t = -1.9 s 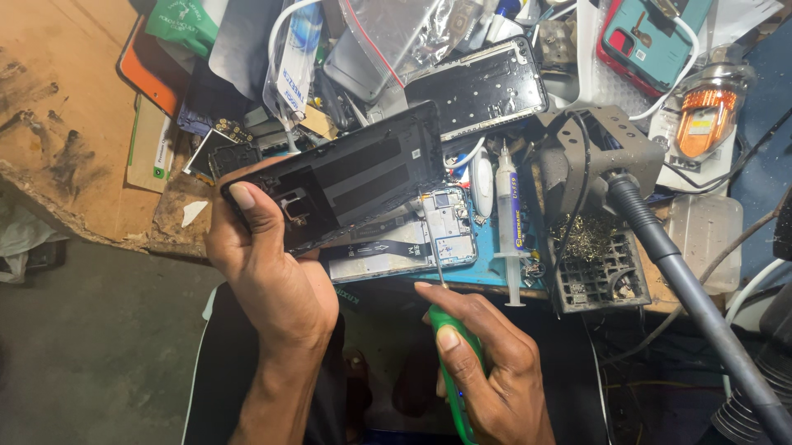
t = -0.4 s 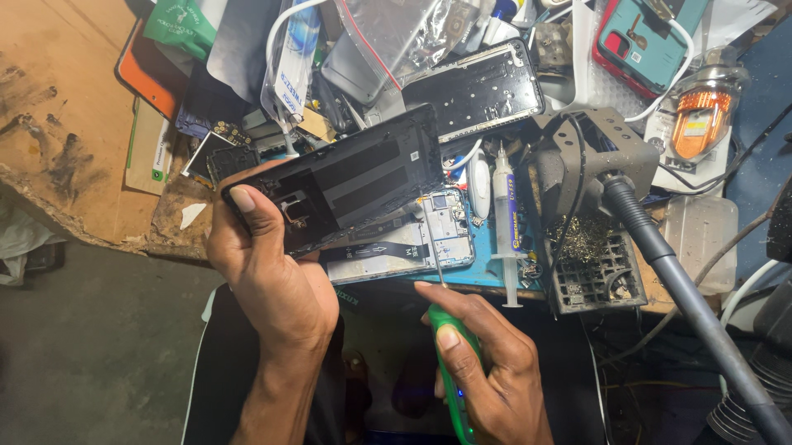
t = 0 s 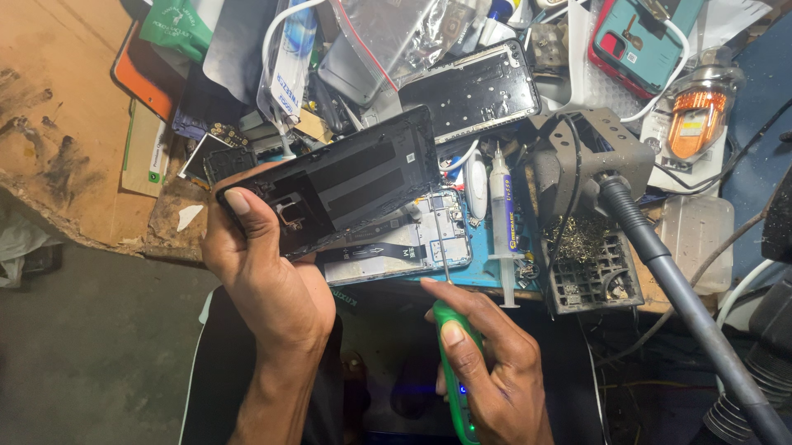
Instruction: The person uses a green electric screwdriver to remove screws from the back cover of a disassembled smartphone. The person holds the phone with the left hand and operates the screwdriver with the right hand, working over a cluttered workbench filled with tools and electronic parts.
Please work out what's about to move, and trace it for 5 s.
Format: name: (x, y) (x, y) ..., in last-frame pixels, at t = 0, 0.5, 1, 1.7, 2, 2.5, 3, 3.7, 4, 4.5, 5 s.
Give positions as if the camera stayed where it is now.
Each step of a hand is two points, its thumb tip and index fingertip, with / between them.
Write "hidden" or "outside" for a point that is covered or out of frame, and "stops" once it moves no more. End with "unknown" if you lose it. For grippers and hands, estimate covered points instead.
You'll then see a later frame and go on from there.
black phone back cover: (332, 183) (332, 178) (343, 171) (348, 168) (350, 168) (352, 169) (356, 170) (349, 170) (347, 170) (350, 171) (357, 172)
green electric screwdriver: (453, 331) (442, 340) (442, 342) (446, 338) (447, 338) (447, 338) (446, 341) (444, 340) (442, 343) stops
left hand: (231, 188)/(287, 189) (230, 186)/(277, 175) (241, 179)/(292, 169) (248, 171)/(297, 166) (248, 170)/(300, 169) (253, 174)/(304, 168) (256, 175)/(306, 173) (251, 176)/(298, 173) (250, 176)/(297, 176) (247, 171)/(296, 168) (256, 176)/(307, 168)
right hand: (449, 323)/(430, 286) (434, 335)/(412, 295) (435, 337)/(414, 300) (440, 335)/(419, 298) (442, 335)/(419, 294) (441, 337)/(419, 299) (437, 339)/(415, 301) (435, 334)/(414, 300) (433, 339)/(410, 304) (422, 354)/(400, 318) (427, 343)/(407, 307)

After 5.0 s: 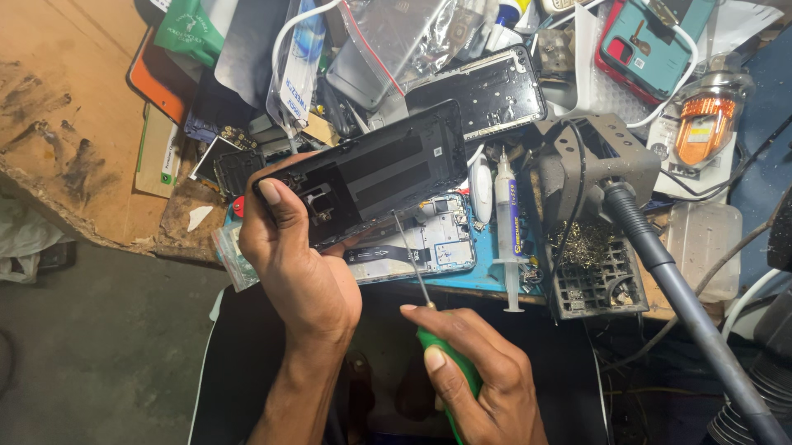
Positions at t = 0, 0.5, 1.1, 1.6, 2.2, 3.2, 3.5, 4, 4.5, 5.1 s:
black phone back cover: (363, 176) (364, 174) (368, 174) (369, 173) (373, 171) (385, 163) (385, 165) (391, 161) stops
green electric screwdriver: (441, 349) (437, 352) (434, 356) (429, 357) (421, 366) (430, 357) stops
left hand: (265, 180)/(314, 172) (270, 181)/(314, 176) (275, 179)/(321, 171) (273, 181)/(322, 168) (274, 184)/(322, 165) (285, 180)/(331, 137) (285, 178)/(333, 138) (288, 180)/(337, 142) stops
right hand: (430, 345)/(410, 309) (427, 351)/(406, 318) (420, 357)/(400, 320) (417, 364)/(396, 323) (406, 375)/(383, 334) (418, 368)/(394, 327) stops

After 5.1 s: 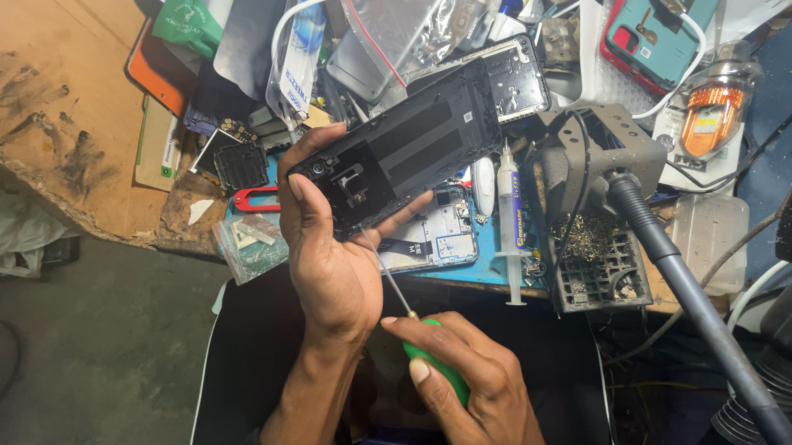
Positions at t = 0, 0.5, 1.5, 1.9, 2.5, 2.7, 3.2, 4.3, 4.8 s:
black phone back cover: (395, 150) (394, 153) (394, 148) (389, 147) (383, 107) (370, 115) (344, 148) (356, 105) (340, 103)
green electric screwdriver: (429, 354) (426, 359) (426, 356) (426, 355) (442, 347) (464, 335) (454, 340) stops
left hand: (287, 174)/(335, 132) (287, 174)/(338, 132) (287, 174)/(331, 130) (283, 176)/(329, 134) (332, 167)/(310, 138) (328, 168)/(303, 135) (381, 188)/(350, 146) (298, 121)/(404, 96) (281, 120)/(385, 83)
right hand: (416, 363)/(393, 324) (411, 370)/(387, 331) (412, 369)/(391, 332) (411, 365)/(390, 328) (437, 356)/(410, 315) (466, 338)/(442, 300) (453, 346)/(429, 305) (454, 341)/(425, 310) (449, 342)/(422, 315)

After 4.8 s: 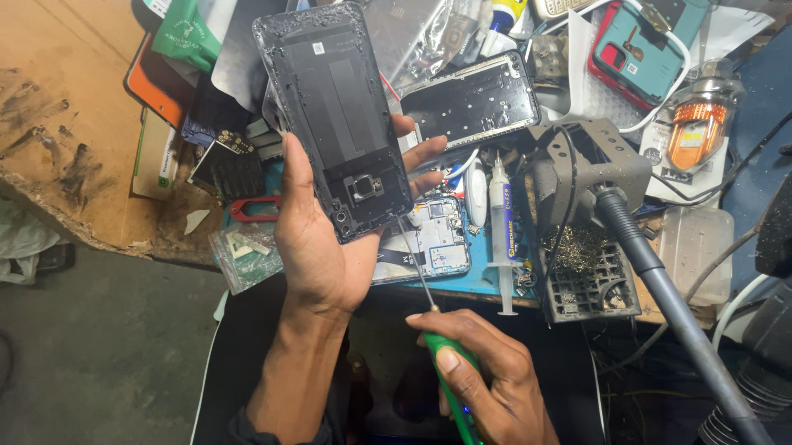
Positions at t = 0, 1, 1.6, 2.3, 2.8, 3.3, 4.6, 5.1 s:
left hand: (277, 138)/(377, 102) (278, 138)/(380, 101) (284, 139)/(388, 114) (282, 141)/(386, 108) (281, 139)/(385, 106) (285, 140)/(390, 118) (284, 142)/(388, 109) (270, 147)/(368, 110)

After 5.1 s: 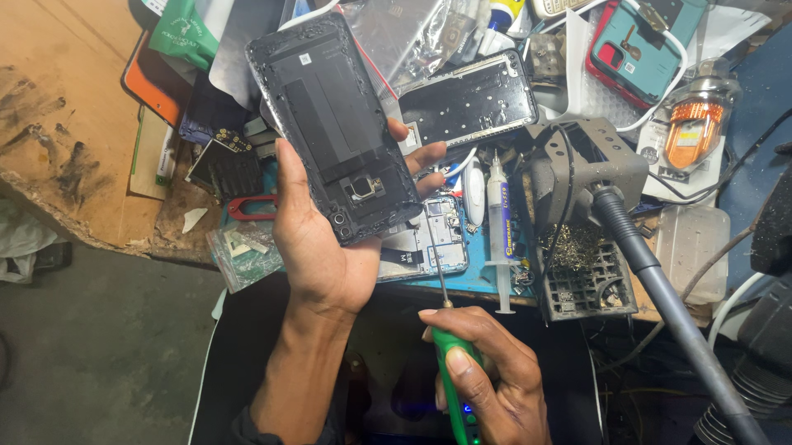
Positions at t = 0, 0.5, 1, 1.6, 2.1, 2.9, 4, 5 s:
black phone back cover: (334, 127) (356, 130) (426, 175) (420, 174) (406, 171) (412, 176) (461, 203) (322, 129)
green electric screwdriver: (453, 349) (454, 349) (460, 346) (455, 349) (451, 353) (478, 352) (476, 357) (432, 351)
left hand: (269, 145)/(368, 109) (317, 141)/(383, 112) (443, 205)/(457, 209) (433, 205)/(445, 206) (420, 200)/(433, 204) (405, 218)/(421, 236) (397, 206)/(413, 144) (261, 143)/(354, 108)
right hand: (450, 354)/(427, 319) (452, 351)/(427, 315) (460, 354)/(438, 308) (462, 356)/(429, 316) (467, 357)/(425, 320) (478, 368)/(479, 279) (474, 379)/(469, 294) (426, 350)/(414, 295)

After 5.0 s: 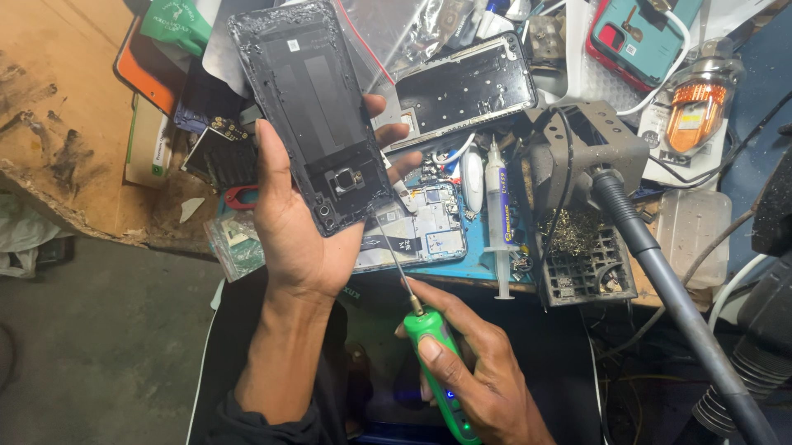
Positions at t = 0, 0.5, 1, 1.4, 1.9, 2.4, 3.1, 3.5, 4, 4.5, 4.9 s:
green electric screwdriver: (431, 340) (427, 344) (426, 346) (427, 347) (425, 347) (427, 346) (426, 348) (426, 349) (421, 353) (426, 348) (426, 349)
left hand: (252, 131)/(346, 94) (249, 129)/(351, 95) (252, 132)/(353, 100) (252, 133)/(355, 103) (250, 132)/(357, 103) (258, 135)/(363, 108) (250, 135)/(355, 104) stops
right hand: (424, 339)/(412, 285) (419, 349)/(406, 289) (415, 354)/(405, 292) (416, 355)/(403, 293) (419, 361)/(407, 295) (415, 354)/(405, 291) (417, 357)/(407, 294) (414, 360)/(407, 293) (407, 366)/(403, 300) (415, 356)/(410, 290) (413, 357)/(410, 291)

